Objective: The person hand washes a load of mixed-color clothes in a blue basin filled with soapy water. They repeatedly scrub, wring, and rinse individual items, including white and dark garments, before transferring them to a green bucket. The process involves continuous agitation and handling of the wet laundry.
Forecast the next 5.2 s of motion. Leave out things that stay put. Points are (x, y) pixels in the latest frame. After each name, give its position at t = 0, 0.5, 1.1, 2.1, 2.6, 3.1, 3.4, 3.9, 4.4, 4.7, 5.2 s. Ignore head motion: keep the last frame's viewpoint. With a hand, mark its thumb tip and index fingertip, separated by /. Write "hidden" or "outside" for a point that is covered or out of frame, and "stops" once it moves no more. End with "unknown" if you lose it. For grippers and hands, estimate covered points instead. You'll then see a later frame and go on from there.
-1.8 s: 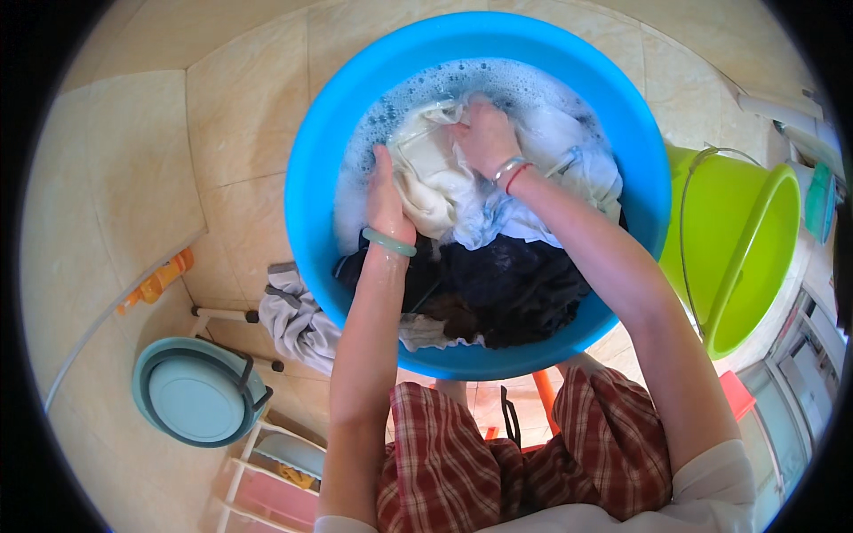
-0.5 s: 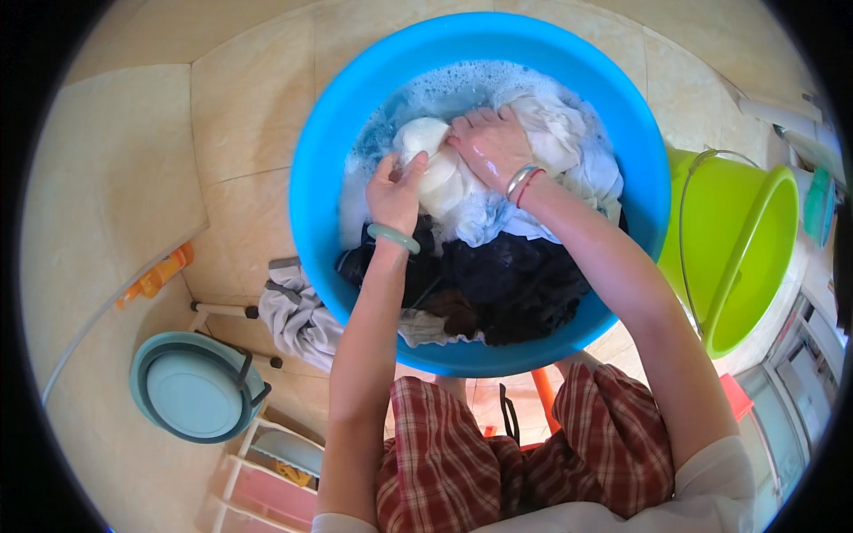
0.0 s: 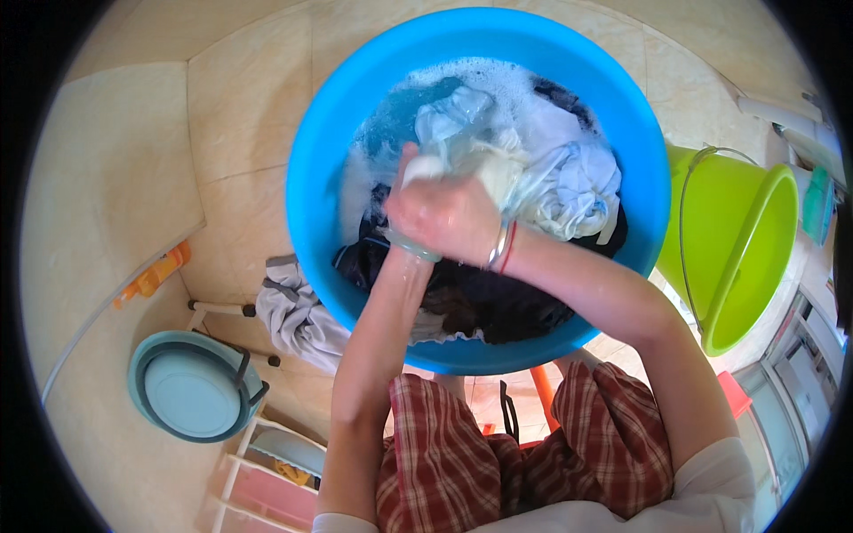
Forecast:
small cream-white cloth: (467, 171) (445, 145) (438, 153) (451, 169) (461, 165) (475, 183) (482, 191) (736, 273) (746, 237) (752, 251) (752, 251)
white garment with blue print: (570, 187) (570, 187) (570, 187) (570, 187) (570, 187) (570, 187) (570, 187) (570, 187) (570, 187) (570, 187) (542, 193)
left hand: (409, 155)/(438, 152) (447, 150)/(426, 115) (366, 158)/(438, 136) (415, 139)/(439, 148) (436, 129)/(461, 155) (421, 128)/(451, 121) (424, 140)/(440, 119) (769, 256)/(755, 230) (781, 241)/(759, 214) (728, 194)/(718, 189) (499, 170)/(500, 160)
right hand: (394, 215)/(413, 213) (483, 134)/(480, 111) (431, 241)/(421, 247) (468, 142)/(442, 163) (467, 151)/(455, 168) (509, 166)/(475, 141) (570, 158)/(531, 147) (764, 265)/(748, 227) (744, 248)/(733, 226) (770, 271)/(768, 247) (544, 164)/(558, 163)

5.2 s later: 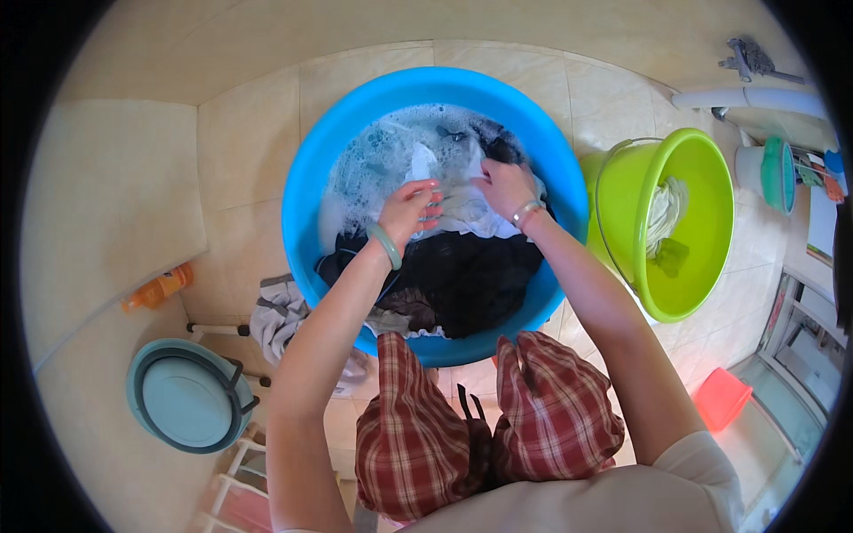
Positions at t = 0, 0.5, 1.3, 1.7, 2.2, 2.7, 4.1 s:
white garment with blue print: (473, 207) (499, 235) (380, 270) (355, 230) (391, 210) (387, 198) (387, 198)
large plain white garment: (437, 167) (437, 167) (412, 172) (382, 155) (377, 147) stops
white garment with brown trim: (404, 313) (404, 313) (404, 313) (404, 313) (404, 313) (404, 313) (388, 298)
large black garment: (473, 277) (473, 277) (470, 232) (445, 201) (446, 192) (451, 193) (468, 191)
dark garment with blue stripe: (344, 260) (344, 260) (344, 260) (344, 260) (344, 260) (364, 242) (351, 240)
left hand: (431, 190)/(434, 183) (473, 235)/(464, 190) (320, 220)/(335, 228) (323, 220)/(289, 188) (370, 228)/(388, 188) (350, 207)/(357, 184) (448, 292)/(450, 268)
right hand: (473, 182)/(487, 180) (576, 186)/(545, 163) (477, 188)/(508, 139) (459, 209)/(464, 195) (448, 154)/(451, 147) (451, 246)/(479, 241) (470, 253)/(473, 249)

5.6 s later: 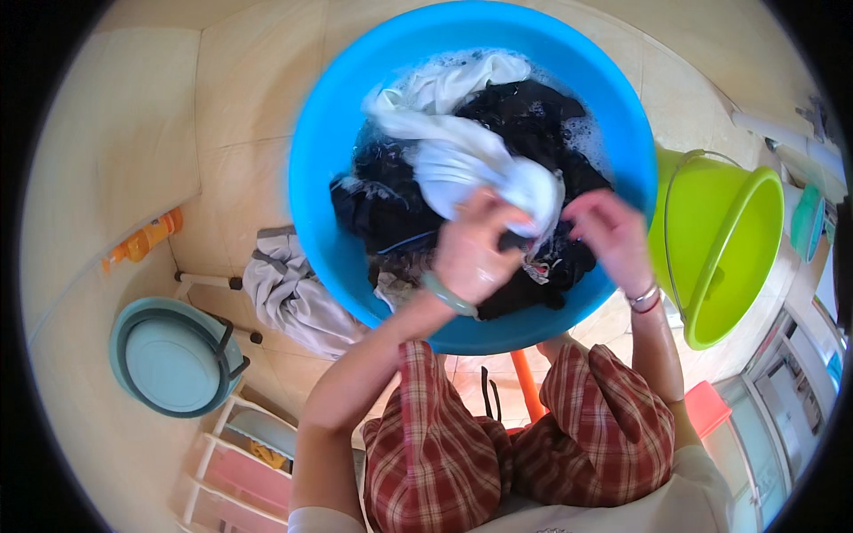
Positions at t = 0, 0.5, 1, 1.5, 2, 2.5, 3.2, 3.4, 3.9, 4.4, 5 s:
white garment with blue print: (486, 180) (514, 206) (559, 206) (574, 228) (574, 255) (538, 244) (498, 244) (507, 248) (525, 254) (506, 262) (521, 240)
large plain white garment: (440, 91) (430, 105) (448, 159) (470, 168) (458, 186) (473, 200) (434, 161) (422, 170) (390, 171) (404, 141) (380, 195)
dark garment with blue stripe: (384, 207) (384, 207) (402, 228) (396, 226) hidden hidden hidden hidden hidden hidden hidden
left hand: (510, 250)/(521, 222) (510, 248)/(524, 239) (418, 208)/(386, 183) (432, 187)/(427, 181) (389, 260)/(393, 224) (449, 315)/(460, 309) (425, 194)/(415, 138) (404, 198)/(392, 163) (358, 201)/(351, 150) (445, 170)/(424, 133) (433, 179)/(419, 169)
right hand: (575, 217)/(570, 211) (479, 156)/(477, 111) (597, 196)/(585, 178) (619, 231)/(584, 208) (586, 303)/(557, 264) (522, 300)/(514, 288) (485, 191)/(491, 154) (522, 225)/(538, 186) (571, 223)/(577, 205) (529, 222)/(532, 190) (542, 177)/(542, 170)

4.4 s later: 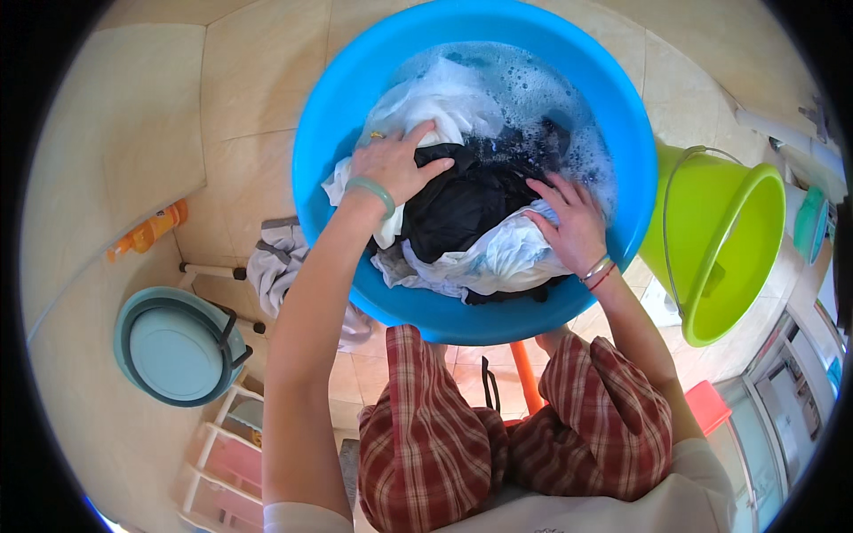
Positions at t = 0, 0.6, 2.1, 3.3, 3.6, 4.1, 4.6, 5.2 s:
white garment with blue print: (507, 253) (522, 232) (574, 200) stops
large plain white garment: (407, 133) (383, 184) (380, 167) stops
white garment with brown trim: (407, 270) (407, 270) (344, 188) (485, 109) (462, 108) (482, 141) (465, 119) (452, 129)
left hand: (447, 161)/(427, 125) (435, 171)/(422, 161) (73, 265)/(158, 86) (464, 132)/(452, 122) (421, 79)/(472, 79) (411, 124)/(452, 107) (395, 99)/(424, 88) (422, 102)/(466, 95)
right hand: (530, 214)/(533, 183) (543, 170)/(544, 163) (496, 227)/(479, 199) (489, 96)/(492, 76) (432, 187)/(420, 169) (392, 230)/(408, 219) (519, 80)/(523, 73) (433, 191)/(439, 177)

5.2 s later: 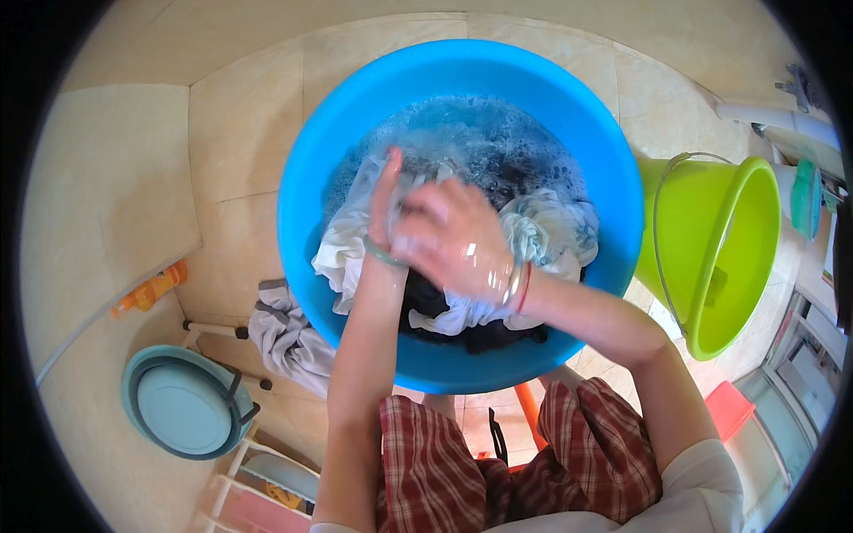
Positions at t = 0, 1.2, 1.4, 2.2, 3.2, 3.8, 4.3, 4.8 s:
white garment with brown trim: (420, 187) (423, 165) (423, 170) (409, 181) (429, 197) (441, 217) (435, 170) (421, 192)
left hand: (387, 163)/(431, 148) (365, 162)/(375, 149) (381, 157)/(393, 147) (379, 188)/(410, 172) (383, 164)/(424, 160) (397, 190)/(412, 176) (367, 158)/(377, 154) (366, 164)/(411, 147)
right hand: (408, 252)/(412, 238) (477, 149)/(465, 129) (440, 148)/(439, 132) (366, 231)/(378, 228) (376, 318)/(386, 300) (419, 161)/(429, 162) (474, 147)/(463, 126) (355, 328)/(366, 309)

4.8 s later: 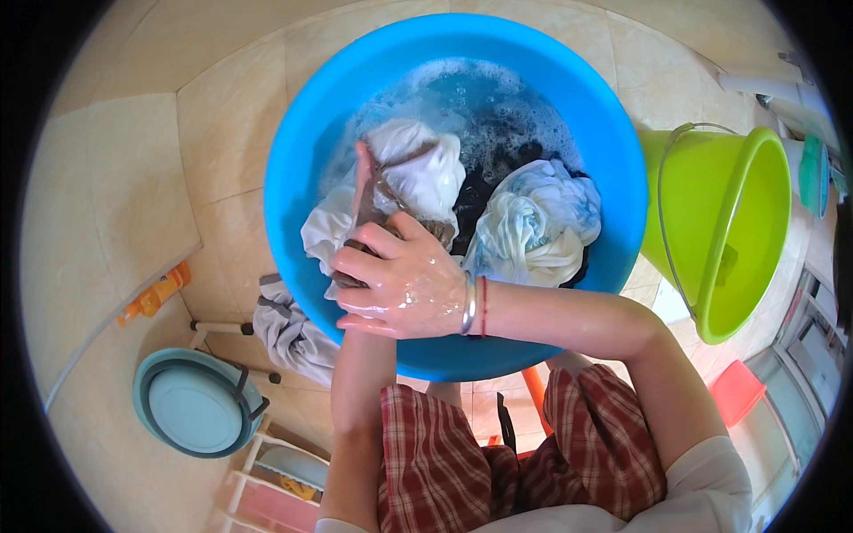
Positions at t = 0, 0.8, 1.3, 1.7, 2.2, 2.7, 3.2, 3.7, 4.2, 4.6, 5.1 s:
white garment with brown trim: (413, 173) (418, 158) (409, 163) (424, 172) (423, 158) (390, 173) (412, 169) (416, 129) (416, 124) (401, 184) (399, 160)
left hand: (357, 148)/(402, 128) (353, 160)/(371, 148) (375, 149)/(403, 132) (383, 151)/(415, 132) (355, 149)/(375, 138) (379, 146)/(406, 132) (368, 162)/(398, 136) (362, 159)/(363, 143) (411, 150)/(398, 109) (361, 125)/(404, 108) (374, 163)/(401, 147)
right hand: (351, 317)/(360, 296) (463, 118)/(459, 95) (375, 255)/(380, 237) (344, 276)/(359, 264) (458, 106)/(460, 91) (386, 212)/(391, 195) (344, 255)/(358, 248) (483, 139)/(490, 122) (455, 122)/(454, 102) (382, 294)/(374, 288) (358, 238)/(374, 233)

